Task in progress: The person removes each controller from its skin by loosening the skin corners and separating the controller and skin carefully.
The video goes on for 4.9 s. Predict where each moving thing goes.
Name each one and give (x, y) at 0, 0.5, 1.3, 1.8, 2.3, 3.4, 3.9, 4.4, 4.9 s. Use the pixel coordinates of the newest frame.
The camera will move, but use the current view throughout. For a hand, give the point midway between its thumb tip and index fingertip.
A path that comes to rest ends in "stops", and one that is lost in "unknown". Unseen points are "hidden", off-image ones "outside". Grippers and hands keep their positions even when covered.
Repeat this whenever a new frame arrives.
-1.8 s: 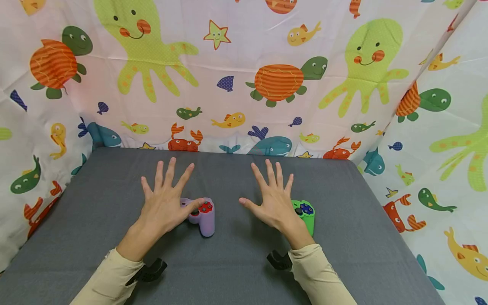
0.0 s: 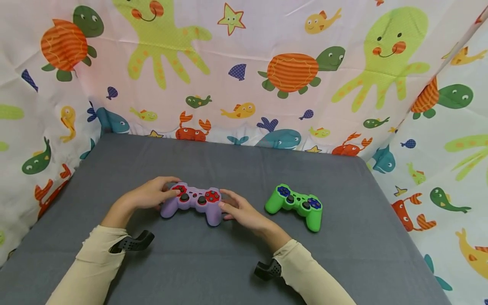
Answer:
red game controller: (194, 199) (202, 193) (210, 195) stops
purple silicone controller skin: (193, 202) (202, 195) (210, 200) (210, 205) stops
left hand: (185, 187) (192, 185) (199, 192) (204, 196) (201, 192) (196, 192) (194, 195) stops
right hand: (222, 195) (229, 188) (230, 188) (224, 194) (224, 197) (224, 200) (227, 197) stops

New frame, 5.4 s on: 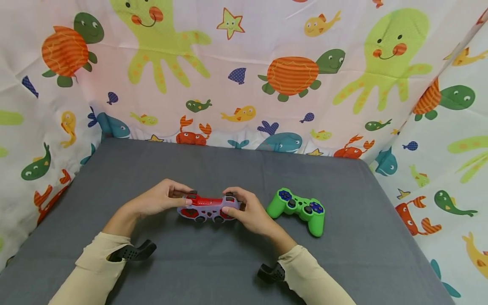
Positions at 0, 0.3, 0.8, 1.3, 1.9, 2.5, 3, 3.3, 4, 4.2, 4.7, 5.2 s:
red game controller: (209, 203) (209, 209) (209, 212) (210, 215) (210, 210) (212, 202) (214, 201) (215, 200) (215, 197) stops
purple silicone controller skin: (209, 210) (209, 216) (209, 219) (209, 223) (210, 218) (212, 208) (214, 206) (215, 204) (215, 199) stops
left hand: (197, 198) (198, 203) (198, 205) (199, 207) (199, 203) (197, 195) (200, 192) (200, 188) (197, 196) stops
right hand: (225, 200) (223, 206) (222, 211) (230, 217) (233, 211) (238, 202) (238, 200) (239, 196) stops

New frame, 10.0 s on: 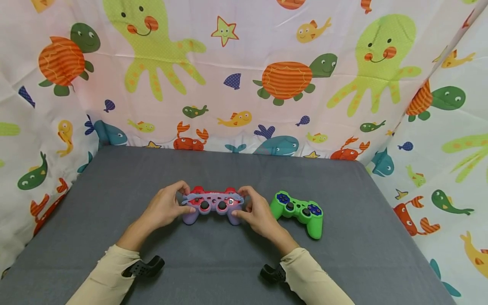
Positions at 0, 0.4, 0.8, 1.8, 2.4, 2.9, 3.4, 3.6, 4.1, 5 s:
left hand: (195, 202) (195, 201) (195, 201) (207, 197) (207, 199) (206, 204) (203, 203) (201, 198) (201, 198) (203, 202)
right hand: (237, 202) (237, 202) (237, 201) (233, 204) (229, 201) (230, 199) (231, 200) (230, 200) (230, 200) (227, 206)

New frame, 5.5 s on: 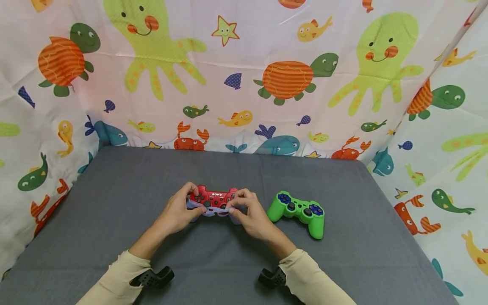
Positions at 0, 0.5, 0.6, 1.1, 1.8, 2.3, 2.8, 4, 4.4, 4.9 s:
red game controller: (216, 200) (216, 200) (215, 199) (216, 199) (215, 195) (215, 195) (215, 194) (217, 191) stops
purple silicone controller skin: (215, 210) (215, 211) (215, 210) (216, 209) (215, 204) (215, 202) (215, 202) (217, 199) stops
right hand: (229, 209) (228, 213) (229, 211) (232, 204) (236, 203) (237, 202) (237, 203) (240, 199) (241, 198) (236, 204)

